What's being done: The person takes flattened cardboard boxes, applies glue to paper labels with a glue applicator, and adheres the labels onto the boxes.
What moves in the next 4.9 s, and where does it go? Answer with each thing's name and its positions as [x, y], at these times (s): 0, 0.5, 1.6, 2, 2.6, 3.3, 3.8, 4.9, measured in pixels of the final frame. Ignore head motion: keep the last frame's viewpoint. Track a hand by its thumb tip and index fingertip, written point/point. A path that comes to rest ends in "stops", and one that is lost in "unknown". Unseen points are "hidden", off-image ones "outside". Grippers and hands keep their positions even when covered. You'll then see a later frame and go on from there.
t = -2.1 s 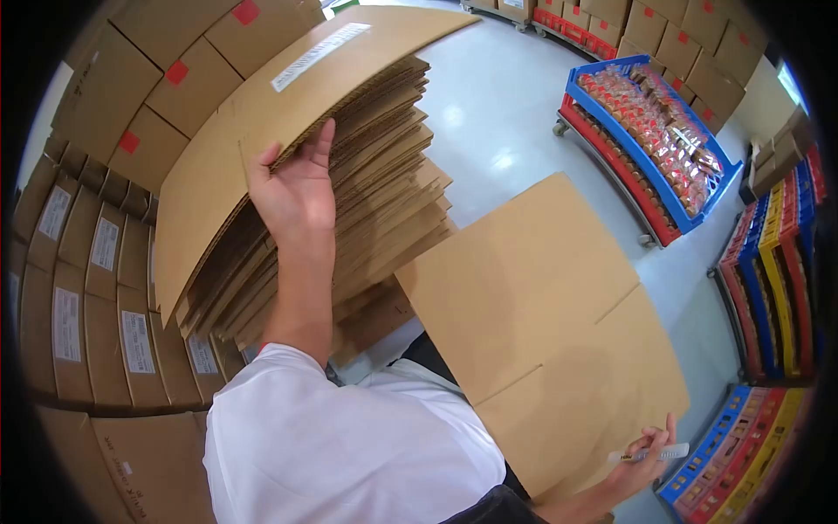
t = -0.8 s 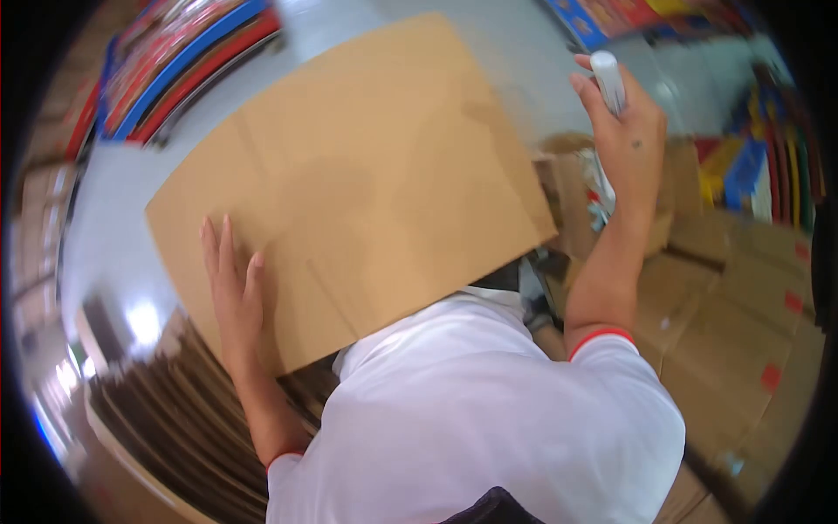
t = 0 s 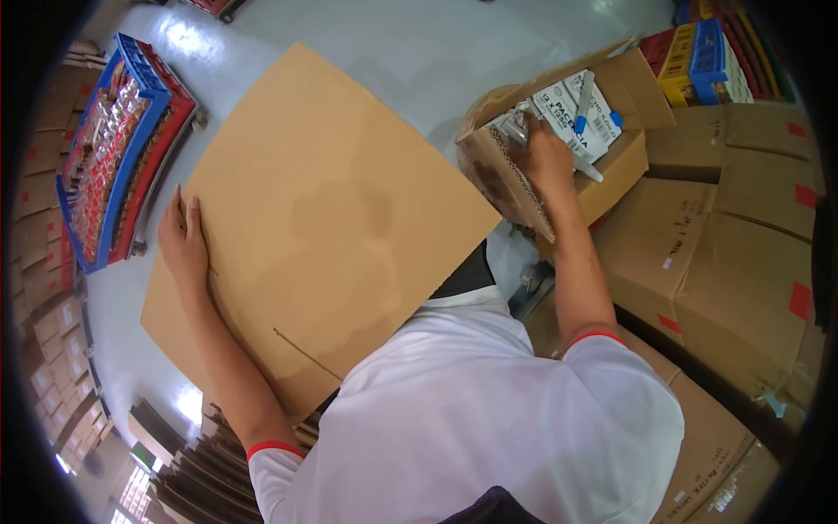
clear glue pen: [520, 131] [519, 123] [541, 118] [614, 113] [421, 216] [424, 217] [419, 223] [416, 224]
white printed biscuit label: hidden hidden [518, 136] [529, 129] [374, 221] [388, 237] [394, 247] [386, 239]
left hand: [191, 198]/[178, 184] [190, 199]/[178, 186] [190, 199]/[177, 186] [230, 194]/[191, 152] [354, 195]/[373, 184] [357, 200]/[375, 189] [358, 205]/[377, 199] [356, 200]/[374, 197]
right hand: [511, 145]/[529, 121] [514, 134]/[527, 123] [525, 130]/[532, 123] [561, 109]/[561, 98] [435, 169]/[338, 139] [416, 184]/[348, 151] [393, 204]/[348, 157] [390, 201]/[336, 171]

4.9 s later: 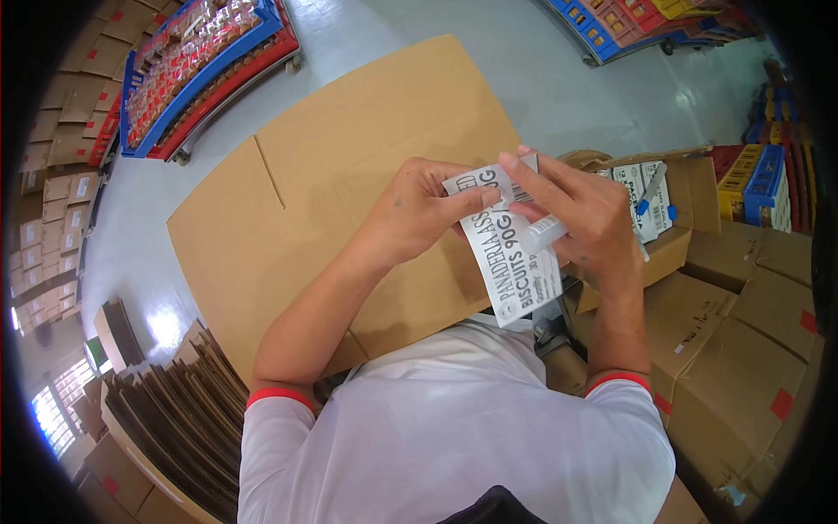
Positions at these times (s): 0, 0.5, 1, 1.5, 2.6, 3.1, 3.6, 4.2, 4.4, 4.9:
clear glue pen: [543, 233] [545, 236] [546, 204] [572, 188] [638, 214] [552, 223] [545, 183] [428, 120] [429, 129] [384, 208]
white printed biscuit label: [508, 236] [503, 234] [488, 223] [484, 213] [608, 215] [552, 139] [403, 188] [384, 191] [390, 190] [403, 184]
left hand: [496, 193]/[504, 198] [492, 191]/[502, 192] [482, 196]/[502, 168] [464, 171]/[464, 118] [472, 178]/[481, 155] [466, 192]/[491, 147] [367, 230]/[381, 204] [435, 269]/[423, 217] [450, 274]/[433, 209] [455, 280]/[437, 231]
right hand: [520, 207]/[505, 161] [525, 205]/[506, 163] [545, 194]/[528, 172] [515, 203]/[514, 188] [623, 217]/[627, 217] [554, 195]/[554, 170] [539, 177]/[522, 143] [409, 122]/[409, 104] [413, 128]/[411, 114] [367, 228]/[361, 209]

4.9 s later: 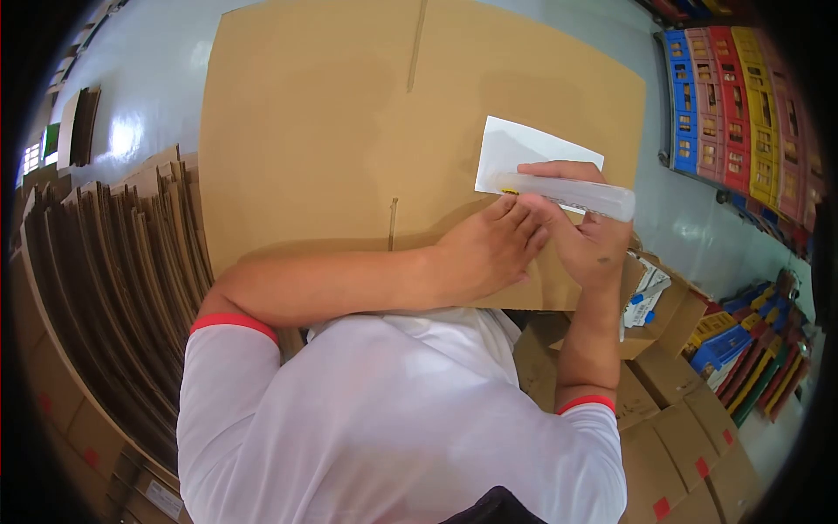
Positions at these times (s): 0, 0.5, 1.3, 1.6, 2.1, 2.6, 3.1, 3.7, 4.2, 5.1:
clear glue pen: [563, 193] [544, 146] [578, 130] [554, 113] [651, 168] [657, 184] [639, 224] [558, 189] [623, 218] [659, 259]
left hand: [522, 276]/[538, 225] [525, 269]/[543, 223] [540, 251]/[551, 209] [538, 248]/[551, 208] [541, 251]/[558, 205] [541, 239]/[563, 204] [520, 188]/[526, 179] [510, 157]/[525, 147] [509, 170]/[531, 155] [538, 197]/[561, 174]
right hand: [527, 194]/[537, 173] [507, 148]/[515, 141] [550, 123]/[562, 109] [522, 114]/[533, 103] [635, 156]/[637, 156] [641, 171]/[645, 168] [620, 218]/[626, 213] [523, 188]/[532, 174] [602, 210]/[608, 204] [642, 242]/[650, 236]

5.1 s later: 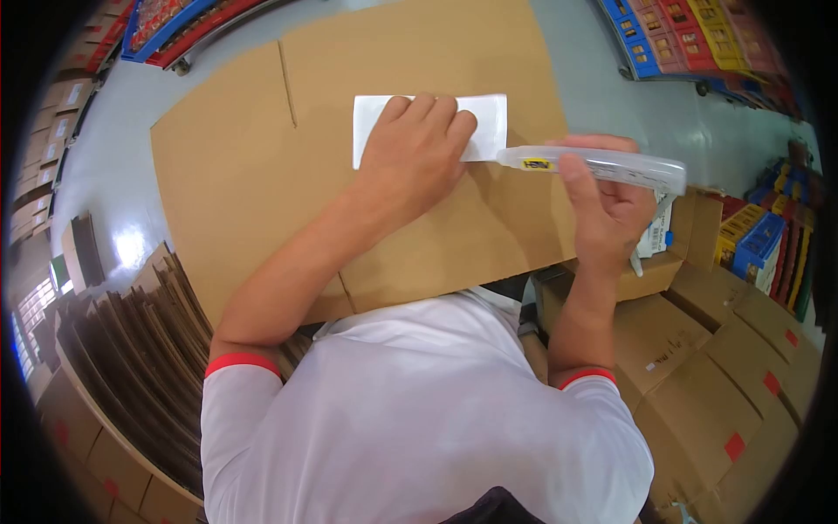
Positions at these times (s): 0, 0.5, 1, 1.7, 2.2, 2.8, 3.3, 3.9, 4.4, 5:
clear glue pen: [589, 165] [477, 113] [567, 89] [532, 104] [558, 97] [475, 107] [531, 121] [550, 129] [579, 136] [573, 129]
flattened cardboard box: [364, 155] [364, 155] [364, 155] [364, 155] [364, 155] [364, 155] [364, 155] [352, 172] [364, 155] [361, 158]
white printed biscuit label: [431, 130] [290, 56] [359, 75] [449, 131] [442, 133] [437, 133] [437, 133] [442, 132] stops
left hand: [451, 163]/[454, 130] [235, 68]/[225, 41] [248, 90]/[254, 70] [387, 155]/[375, 144] [390, 152]/[369, 92] [358, 146]/[346, 99] [356, 141]/[357, 95] [386, 222]/[377, 154] [532, 215]/[550, 145] [511, 190]/[525, 118]
right hand: [556, 155]/[566, 144] [436, 93]/[437, 92] [501, 91]/[503, 98] [520, 116]/[529, 112] [537, 99]/[549, 92] [470, 124]/[477, 101] [515, 108]/[528, 97] [556, 108]/[555, 101] [599, 120]/[591, 103] [592, 107]/[578, 87]

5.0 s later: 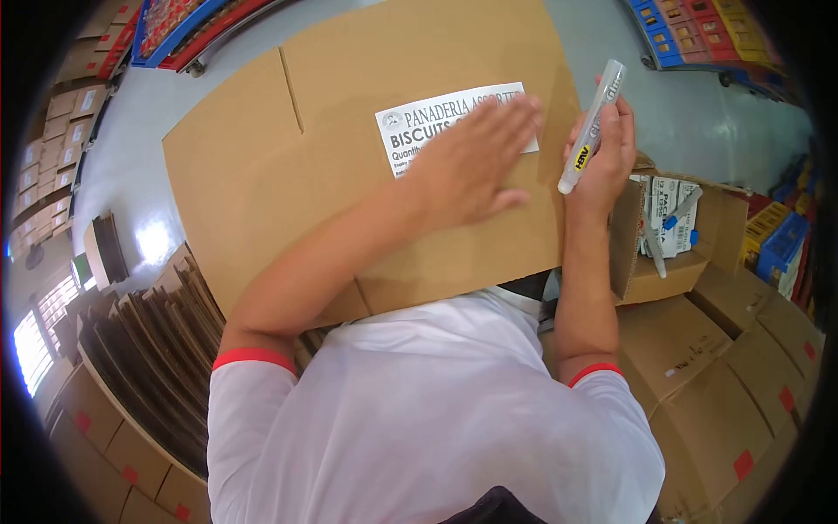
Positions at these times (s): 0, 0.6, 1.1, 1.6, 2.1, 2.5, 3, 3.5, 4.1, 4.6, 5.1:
clear glue pen: [592, 127] [581, 114] [628, 101] [664, 131] [584, 125] [541, 108] [570, 105] [684, 201] [635, 194] [731, 266] [595, 205]
flattened cardboard box: [373, 160] [356, 165] [234, 232] [269, 128] [82, 417] [137, 470] [114, 413] stops
flattened cardboard box: hidden hidden hidden [247, 321] [325, 183] [354, 167] [388, 160] stops
white printed biscuit label: [458, 130] [454, 129] [363, 169] [383, 79] [50, 386] [108, 432] hidden hidden hidden hidden hidden
white printed biscuit label: hidden hidden hidden hidden hidden hidden hidden hidden [643, 185] [709, 195] [444, 140]
left hand: [527, 193]/[540, 116] [203, 235]/[176, 230] [87, 334]/[89, 291] [255, 262]/[289, 227] [106, 424]/[91, 405] [166, 495]/[148, 472] [116, 411]/[98, 351] [267, 161]/[266, 123] [326, 161]/[325, 124] [357, 166]/[357, 106] [377, 184]/[408, 158]
right hand: [611, 104]/[596, 81] [573, 112]/[584, 102] [596, 100]/[594, 98] [598, 116]/[577, 93] [583, 76]/[557, 53] [510, 62]/[494, 45] [496, 110]/[492, 73] [670, 199]/[680, 200] [626, 198]/[641, 197] [704, 202]/[712, 201] [623, 208]/[571, 137]

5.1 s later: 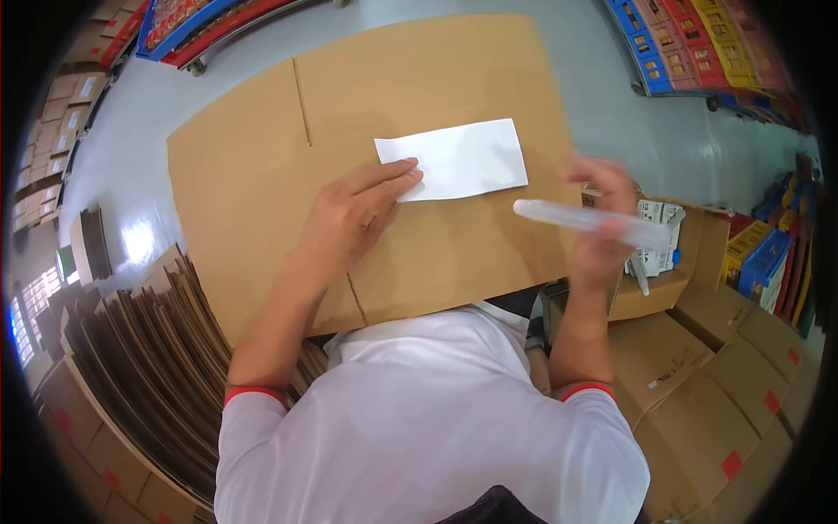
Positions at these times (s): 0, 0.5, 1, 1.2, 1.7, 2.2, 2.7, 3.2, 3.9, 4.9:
clear glue pen: [592, 224] [514, 109] [504, 112] [458, 164] [411, 161] [410, 176] [407, 109] [557, 97] [565, 115] [449, 181]
white printed biscuit label: [452, 160] [439, 156] [436, 156] [447, 154] [440, 152] [441, 148] [432, 155] [450, 155] [448, 157] [441, 160]
left hand: [385, 198]/[419, 174] [398, 197]/[416, 171] [481, 273]/[482, 204] [480, 273]/[481, 209] [477, 274]/[476, 212] [480, 271]/[471, 202] [485, 245]/[479, 194] [490, 243]/[490, 179] [483, 237]/[484, 177] [410, 176]/[416, 161]
right hand: [619, 227]/[571, 163] [486, 101]/[491, 81] [482, 108]/[485, 87] [427, 186]/[419, 163] [387, 179]/[387, 172] [389, 197]/[386, 184] [378, 129]/[387, 112] [529, 100]/[536, 94] [535, 118]/[541, 109] [418, 201]/[422, 184]

